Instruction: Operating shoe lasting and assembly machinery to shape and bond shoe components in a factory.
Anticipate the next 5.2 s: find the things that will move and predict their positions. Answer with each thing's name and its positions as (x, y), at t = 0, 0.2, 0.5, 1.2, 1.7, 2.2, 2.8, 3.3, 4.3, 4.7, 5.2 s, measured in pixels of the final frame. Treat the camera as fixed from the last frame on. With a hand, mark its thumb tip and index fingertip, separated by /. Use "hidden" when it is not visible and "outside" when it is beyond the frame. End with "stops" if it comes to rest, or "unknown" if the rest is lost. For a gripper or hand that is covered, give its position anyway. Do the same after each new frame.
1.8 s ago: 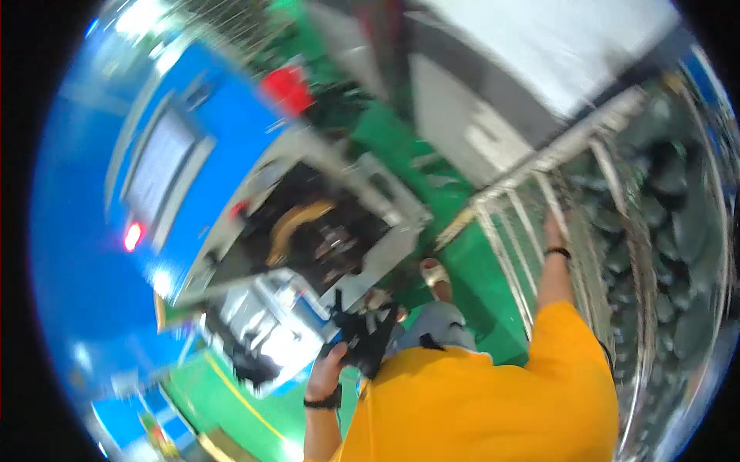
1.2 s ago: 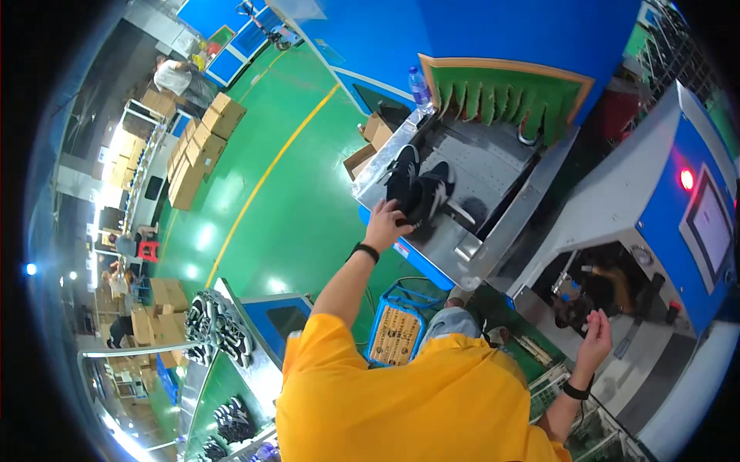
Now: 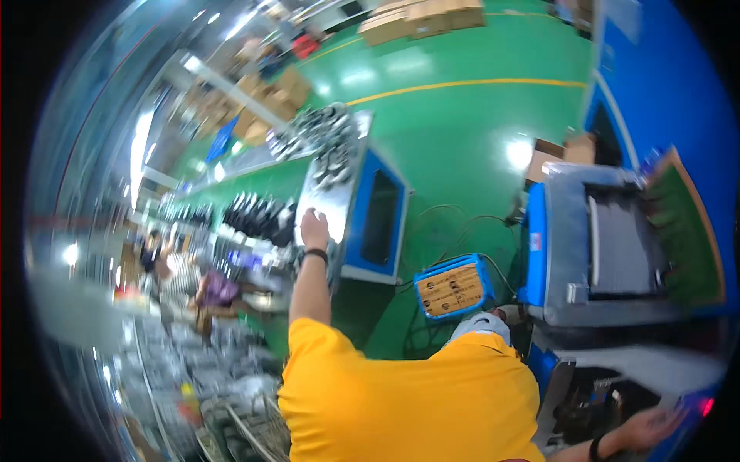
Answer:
black sneaker with white stripes: (670, 264) (670, 264) (670, 264) (666, 265) (664, 272) (690, 363) outside outside outside outside outside
dark green shoe last: hidden hidden hidden hidden (640, 260) hidden hidden (583, 444) outside outside outside
left hand: (323, 211)/(319, 212) (461, 217)/(459, 216) (598, 270)/(598, 264) (632, 281)/(639, 253) (612, 284)/(623, 275) (614, 362)/(615, 362) (562, 379)/(555, 372) (606, 421)/(597, 417) outside (576, 461)/outside outside
right hand: (679, 368)/(695, 362) (683, 372)/(700, 366) (676, 385)/(690, 393) (631, 418)/(649, 424) (658, 397)/(675, 405) (613, 380)/(660, 392) (559, 411)/(597, 413) (534, 461)/(561, 461) outside outside outside

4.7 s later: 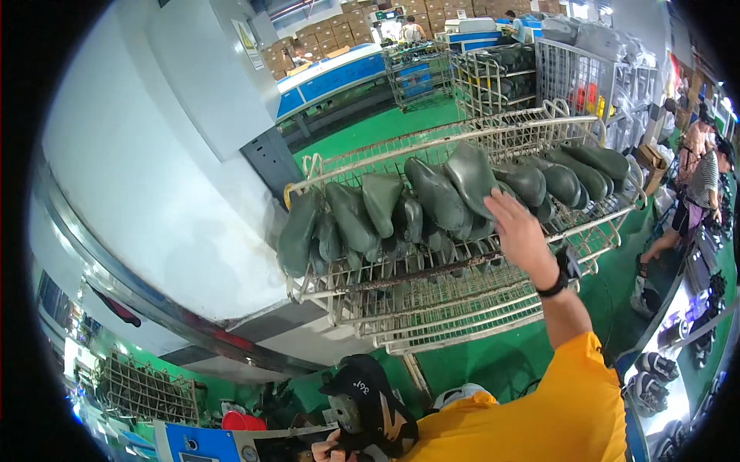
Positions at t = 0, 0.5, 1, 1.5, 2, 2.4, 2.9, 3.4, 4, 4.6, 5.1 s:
black sneaker with white stripes: (372, 407) (371, 400) (369, 419) outside outside outside (350, 461) outside outside (427, 439) (423, 429)
dark green shoe last: (345, 412) (343, 399) (347, 417) (360, 434) (386, 459) (359, 440) hidden hidden (363, 459) (494, 162) (503, 167)
left hand: (336, 443)/(328, 438) (331, 434)/(323, 433) (356, 455)/(348, 457) outside outside (402, 442)/(400, 443) (411, 440)/(406, 434) (377, 453)/(390, 441) outside/(431, 451) (388, 445)/(402, 439) (406, 446)/(407, 438)
right hand: (503, 222)/(492, 197) (506, 255)/(490, 237) (502, 183)/(509, 161) (379, 433)/(362, 434) (371, 438)/(372, 443) (355, 444)/(323, 428) (354, 448)/(313, 435) (383, 436)/(340, 431) outside/(371, 450) (513, 220)/(519, 169) (536, 154)/(537, 144)

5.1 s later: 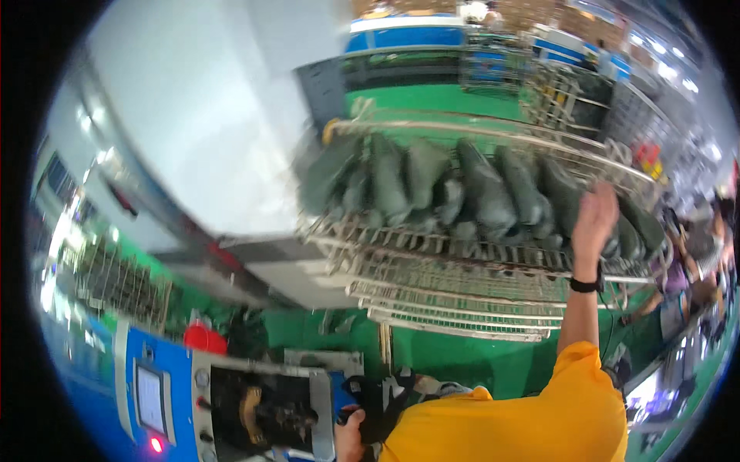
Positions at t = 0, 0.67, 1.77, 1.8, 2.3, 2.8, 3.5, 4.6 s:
black sneaker with white stripes: (382, 404) outside outside stops
black sneaker with white stripes: outside outside outside outside (338, 452) (307, 413) (310, 408) (362, 450)
dark green shoe last: hidden hidden hidden hidden (333, 461) (300, 415) hidden (309, 409)
left hand: (357, 411)/(360, 403) outside outside outside outside (340, 447)/(348, 452) (337, 433)/(343, 430) (338, 455)/(352, 443)
right hand: (596, 198)/(600, 190) (261, 429)/(243, 423) outside/(225, 449) outside/(236, 457) (334, 428)/(331, 430) (312, 405)/(277, 383) (301, 405)/(267, 387) (351, 415)/(330, 388)

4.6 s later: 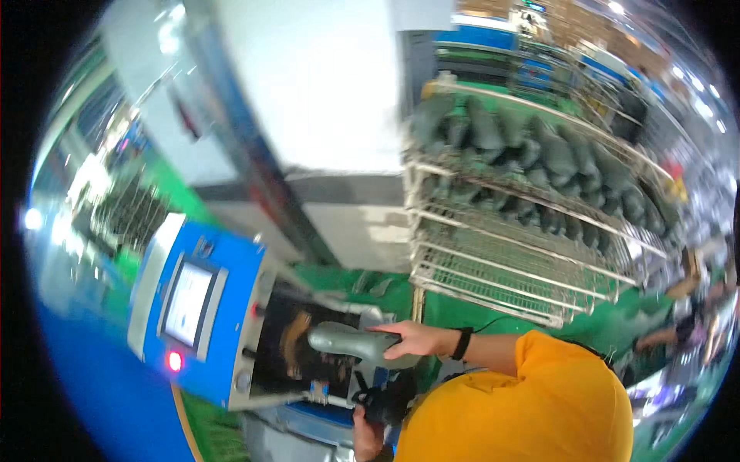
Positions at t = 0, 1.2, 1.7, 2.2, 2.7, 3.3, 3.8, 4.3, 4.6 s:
black sneaker with white stripes: (387, 398) (400, 360) outside outside outside hidden hidden hidden hidden
left hand: (362, 401)/(377, 391) (389, 379)/(389, 377) outside outside outside outside (255, 429)/(247, 424) (248, 420)/(242, 428) (256, 419)/(243, 427)
right hand: (393, 351)/(375, 323) (644, 191)/(652, 187) (369, 254)/(366, 244) (287, 323)/(280, 319) (272, 413)/(257, 411) (225, 389)/(199, 377) (262, 398)/(235, 375) (319, 411)/(281, 384) (294, 401)/(262, 377)

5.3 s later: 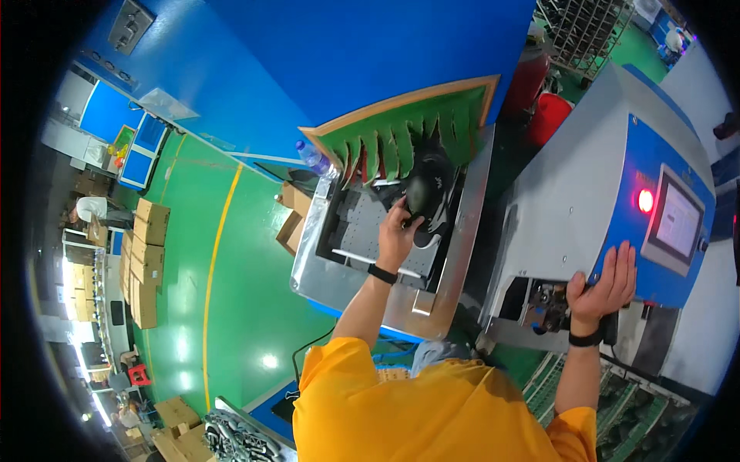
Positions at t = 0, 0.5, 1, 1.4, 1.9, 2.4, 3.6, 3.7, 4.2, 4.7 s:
black sneaker with white stripes: (428, 191) (513, 351) (536, 319) (567, 326) (571, 365) (566, 378) (575, 326) (577, 324) (535, 385) (503, 363)
dark green shoe last: (419, 191) (479, 313) (524, 315) (553, 315) (581, 314) (543, 341) hidden hidden (545, 313) (543, 320)
left hand: (422, 221)/(408, 219) (488, 352)/(460, 304) (504, 324)/(508, 301) (544, 302)/(536, 286) (551, 331)/(543, 323) (528, 362)/(525, 357) (512, 348)/(520, 341) (517, 345)/(519, 342) (520, 342)/(521, 365) (498, 345)/(500, 346)
right hand: (585, 271)/(616, 245) (523, 364)/(549, 289) (531, 338)/(568, 279) (563, 348)/(621, 320) (590, 361)/(590, 331) (573, 362)/(568, 337) (570, 308)/(603, 284) (569, 310)/(603, 289) (520, 401)/(552, 371) (541, 367)/(564, 343)

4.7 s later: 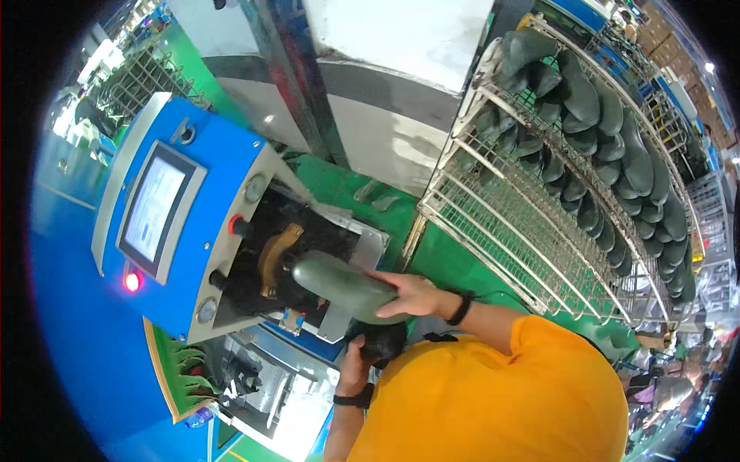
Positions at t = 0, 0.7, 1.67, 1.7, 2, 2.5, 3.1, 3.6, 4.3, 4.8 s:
black sneaker with white stripes: (379, 341) (413, 306) (281, 444) stops
black sneaker with white stripes: (240, 377) (240, 377) (240, 377) (240, 377) (272, 367) (274, 416) (378, 324) (360, 319) (344, 271) (344, 265)
dark green shoe last: (243, 394) (243, 394) (243, 394) (243, 394) (258, 385) (288, 365) (336, 330) (344, 323) hidden hidden
left hand: (365, 336)/(375, 326) (404, 322)/(394, 319) (304, 396)/(288, 407) (294, 387)/(279, 399) (262, 358)/(276, 386) (265, 426)/(278, 375) (384, 333)/(391, 337) (398, 373)/(399, 385) (362, 312)/(373, 311) (367, 308)/(374, 307)
right hand: (385, 308)/(375, 266) (515, 199)/(523, 193) (229, 282)/(203, 252) (231, 281)/(205, 250) (262, 276)/(231, 241) (308, 376)/(241, 368) (383, 294)/(371, 303) (384, 264)/(354, 255) (347, 264)/(308, 234) (374, 268)/(350, 238)

